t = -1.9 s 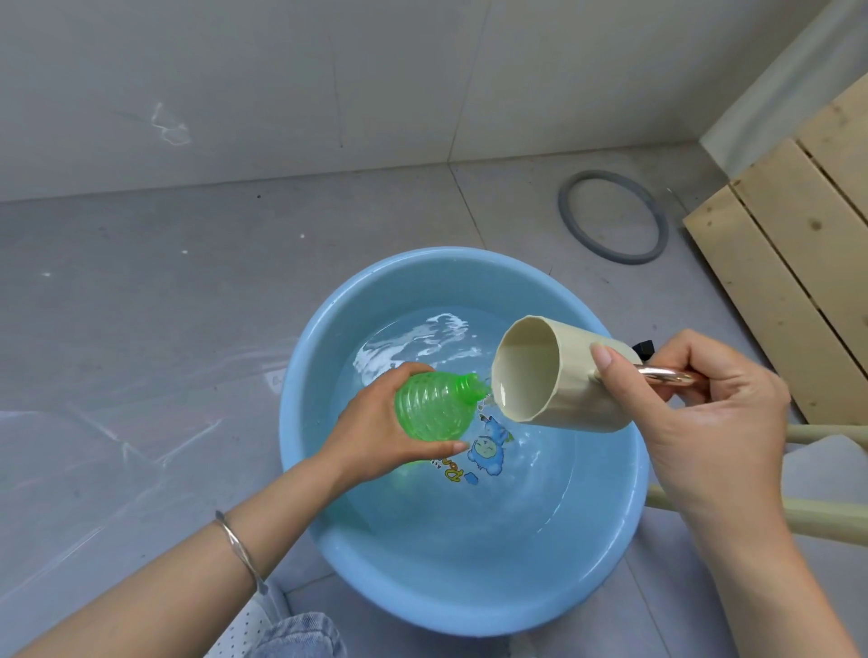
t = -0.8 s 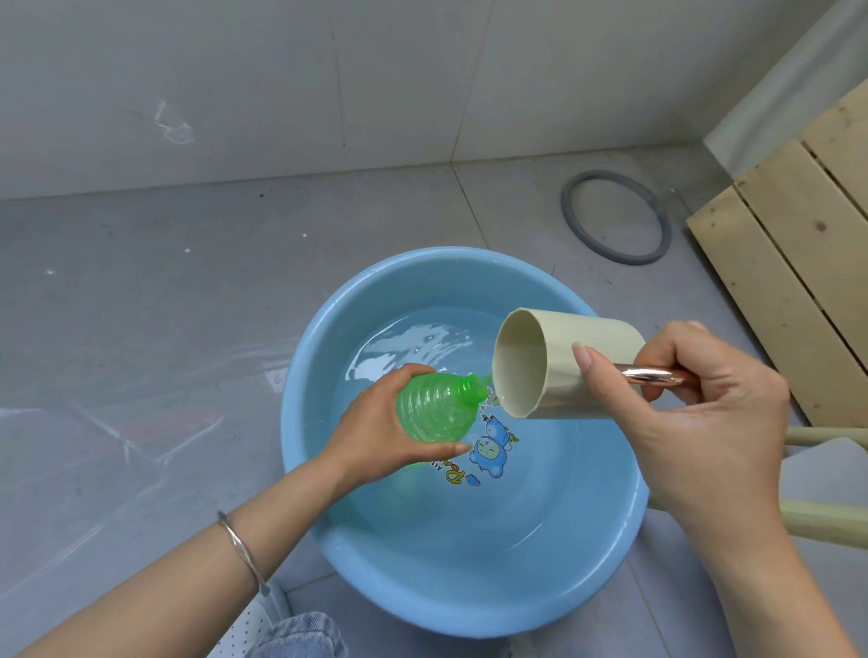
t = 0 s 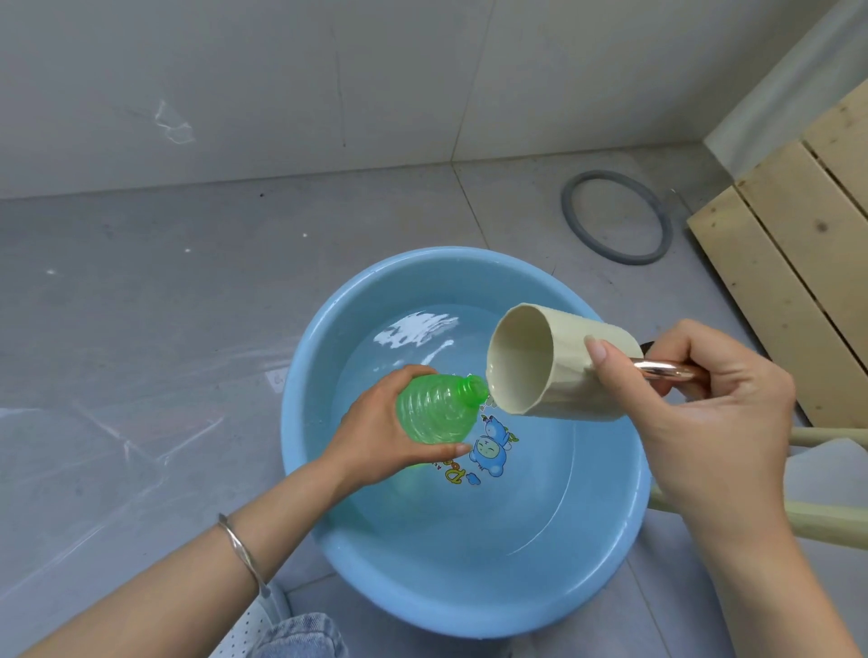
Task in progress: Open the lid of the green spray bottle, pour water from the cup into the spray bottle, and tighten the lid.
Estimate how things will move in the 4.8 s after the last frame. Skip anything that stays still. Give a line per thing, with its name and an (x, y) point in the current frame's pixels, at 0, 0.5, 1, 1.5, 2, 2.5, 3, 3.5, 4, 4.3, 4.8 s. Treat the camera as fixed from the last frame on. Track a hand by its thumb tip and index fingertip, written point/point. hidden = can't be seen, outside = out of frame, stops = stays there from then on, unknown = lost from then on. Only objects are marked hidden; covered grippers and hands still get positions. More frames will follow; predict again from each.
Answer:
green ribbed spray bottle: (438, 408) (431, 403) (463, 372) hidden hidden hidden hidden hidden hidden hidden hidden
cream cup with metal handle: (559, 362) (573, 383) (670, 380) hidden hidden hidden hidden hidden hidden hidden hidden
left hand: (471, 451)/(440, 379) (471, 438)/(439, 373) (507, 399)/(469, 333) outside unknown
right hand: (585, 347)/(648, 398) (555, 387)/(600, 426) (575, 403)/(615, 444) unknown

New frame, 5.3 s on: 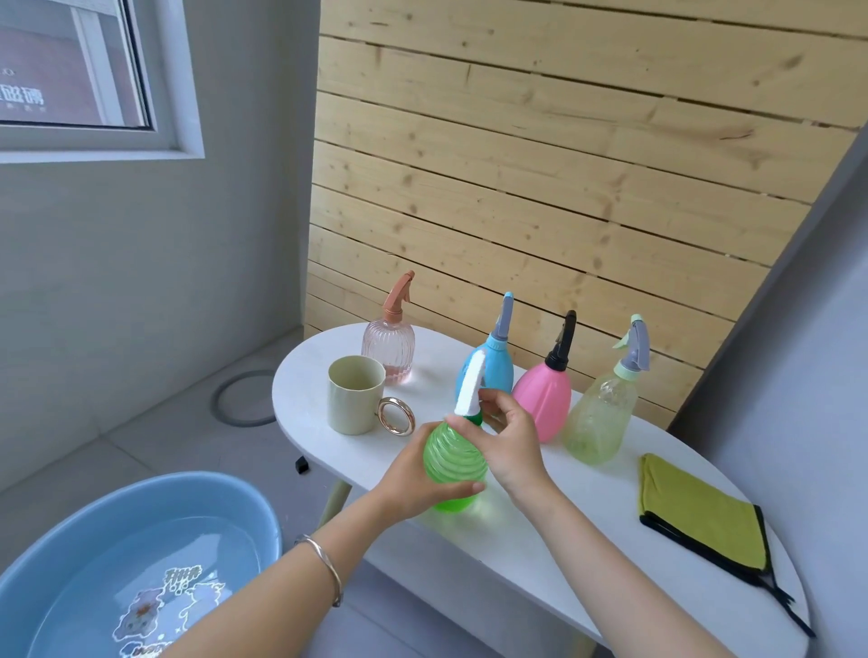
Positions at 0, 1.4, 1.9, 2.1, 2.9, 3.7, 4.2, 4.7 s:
white and green spray head lid: (471, 388) (489, 401) (486, 403) (472, 413) (473, 399) (477, 402) stops
left hand: (479, 488)/(452, 429) (481, 382)/(488, 398) (486, 367)/(486, 366) (473, 365)/(463, 357) (427, 423)/(441, 399) (478, 475)/(455, 423) stops
right hand: (444, 417)/(465, 396) (463, 429)/(479, 399) (496, 427)/(497, 409) (474, 435)/(479, 415) (459, 424)/(458, 407) (439, 407)/(460, 399) (440, 412)/(474, 417) (447, 423)/(473, 409)

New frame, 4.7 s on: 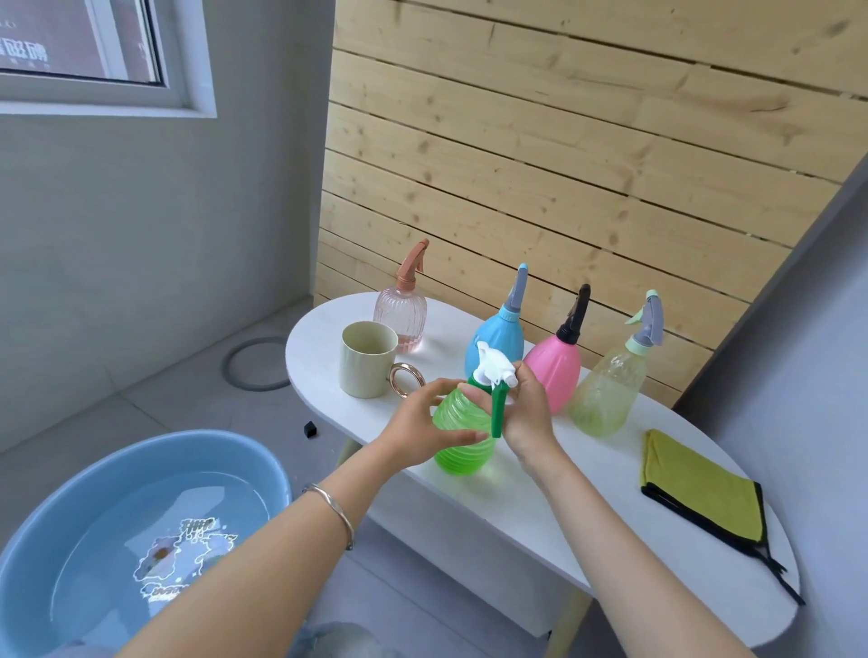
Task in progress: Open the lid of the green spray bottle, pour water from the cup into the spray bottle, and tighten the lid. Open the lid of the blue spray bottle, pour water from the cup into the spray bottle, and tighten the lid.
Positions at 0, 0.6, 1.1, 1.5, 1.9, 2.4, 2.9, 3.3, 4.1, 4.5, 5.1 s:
green ribbed spray bottle: (462, 430) (462, 430) (463, 428) (463, 430) (463, 434) (485, 347) (433, 260) (437, 285) (436, 322) (435, 323) (449, 318)
white and green spray head lid: (494, 369) (493, 368) (491, 368) (488, 368) (487, 372) (497, 207) (485, 157) (455, 221) (456, 268) (456, 268) (464, 266)
left hand: (483, 434)/(467, 385) (481, 434)/(468, 387) (479, 434)/(468, 384) (479, 433)/(465, 384) (483, 439)/(466, 388) (484, 328)/(499, 336) (422, 223)/(440, 256) (409, 285)/(417, 241) (416, 295)/(411, 255) (419, 296)/(412, 255) (470, 351)/(453, 290)
right hand: (459, 387)/(484, 376) (456, 381)/(477, 358) (465, 387)/(465, 363) (467, 385)/(470, 367) (464, 382)/(471, 367) (493, 265)/(478, 256) (467, 224)/(469, 208) (444, 259)/(454, 251) (444, 299)/(456, 289) (443, 296)/(456, 291) (496, 312)/(530, 303)

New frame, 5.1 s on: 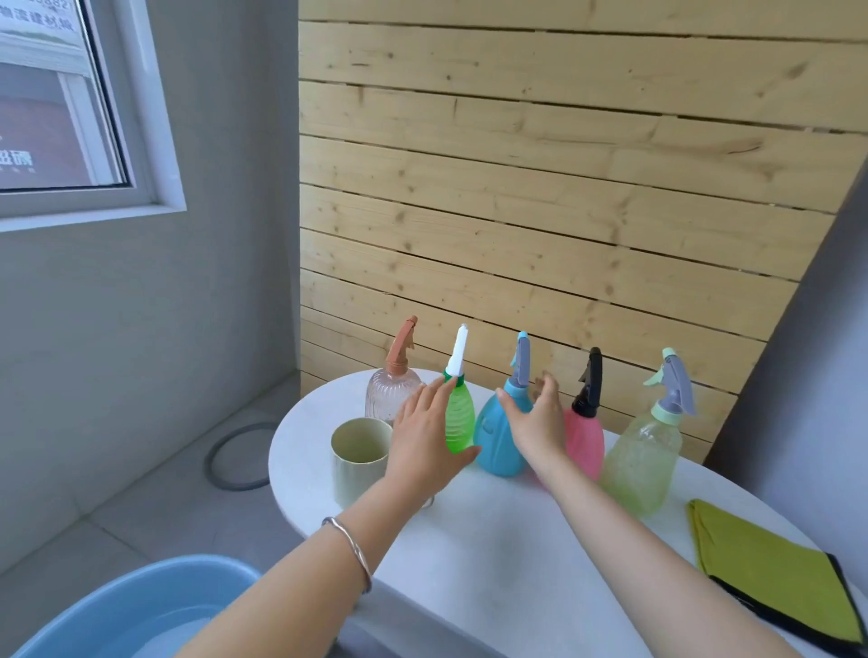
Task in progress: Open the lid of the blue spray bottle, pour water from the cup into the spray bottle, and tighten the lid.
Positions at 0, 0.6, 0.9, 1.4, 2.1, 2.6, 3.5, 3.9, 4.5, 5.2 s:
cream cup with metal handle: (361, 460) (361, 460) (361, 460) (361, 460) (361, 460) (361, 460) (361, 460) (361, 460) (361, 460) (211, 501)
blue spray bottle: (500, 433) (519, 431) (514, 445) (498, 441) (477, 471) (449, 441) (428, 509) (409, 536) (352, 560) (59, 655)
gray and blue spray head lid: (521, 361) (563, 325) (564, 312) (554, 291) (491, 310) (502, 282) (606, 217) (493, 509) (486, 528) (476, 529)
left hand: (479, 441)/(451, 373) (551, 463)/(496, 388) (532, 464)/(500, 413) (522, 429)/(484, 381) (510, 446)/(493, 422) (436, 380)/(457, 364) (466, 516)/(432, 451) (442, 542)/(409, 476) (385, 571)/(357, 505) (96, 657)/(70, 595)
right hand: (501, 390)/(536, 374) (529, 344)/(531, 349) (530, 333)/(518, 338) (528, 307)/(505, 314) (487, 333)/(475, 334) (509, 305)/(471, 311) (574, 257)/(585, 247) (487, 542)/(493, 515) (477, 506)/(482, 496) (306, 464)/(300, 497)

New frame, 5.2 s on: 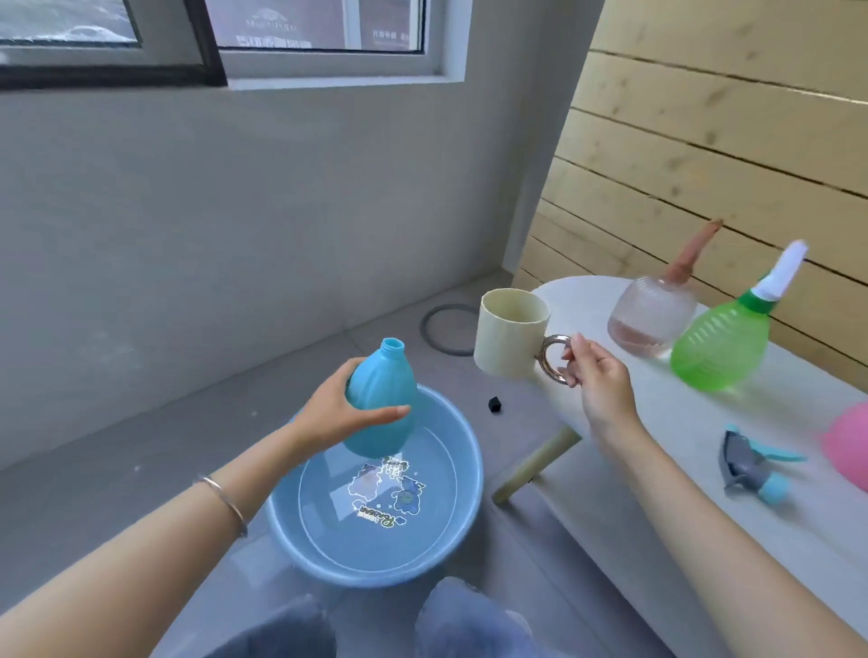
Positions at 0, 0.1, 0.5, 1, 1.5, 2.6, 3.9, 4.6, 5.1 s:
cream cup with metal handle: (511, 332) (444, 357) (398, 440) (383, 442) (352, 451) (373, 424) (365, 417) (361, 414) (353, 410)
blue spray bottle: (378, 402) (345, 409) (323, 437) (321, 448) (308, 436) (348, 460) (349, 466) stops
left hand: (409, 412)/(387, 366) (370, 415)/(351, 375) (347, 442)/(328, 413) (339, 454)/(319, 424) (319, 439)/(303, 416) (362, 485)/(348, 441) (363, 491)/(348, 448) stops
right hand: (574, 335)/(564, 362) (503, 348)/(501, 375) (418, 423)/(430, 440) (396, 440)/(409, 454) (383, 441)/(397, 455) (418, 414)/(434, 428) (400, 409)/(422, 420) (396, 408)/(417, 419) (387, 408)/(409, 415)

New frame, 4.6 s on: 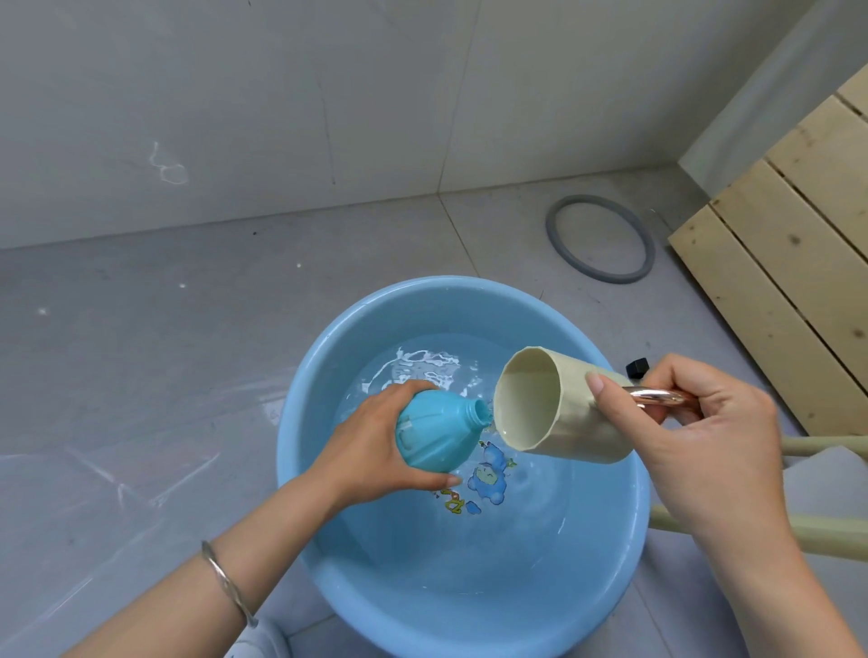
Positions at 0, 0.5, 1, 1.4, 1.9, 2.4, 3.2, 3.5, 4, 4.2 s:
cream cup with metal handle: (560, 404) (559, 397) (559, 388) (560, 376) (543, 384) (528, 427) (502, 413) (536, 402) (517, 408) (519, 408)
blue spray bottle: (439, 430) (441, 431) (440, 431) (439, 430) (434, 428) (412, 415) (403, 414) (405, 417) stops
left hand: (460, 486)/(441, 392) (463, 486)/(443, 394) (463, 485)/(441, 393) (463, 484)/(440, 393) (461, 481)/(436, 394) (443, 465)/(417, 388) (437, 465)/(406, 378) (438, 468)/(408, 387) stops
right hand: (588, 380)/(643, 426) (582, 381)/(633, 414) (566, 385)/(627, 429) (556, 383)/(612, 431) (565, 377)/(616, 419) (514, 428)/(548, 441) (555, 399)/(594, 438) (621, 395)/(644, 435) (578, 383)/(620, 427) (568, 379)/(610, 422)

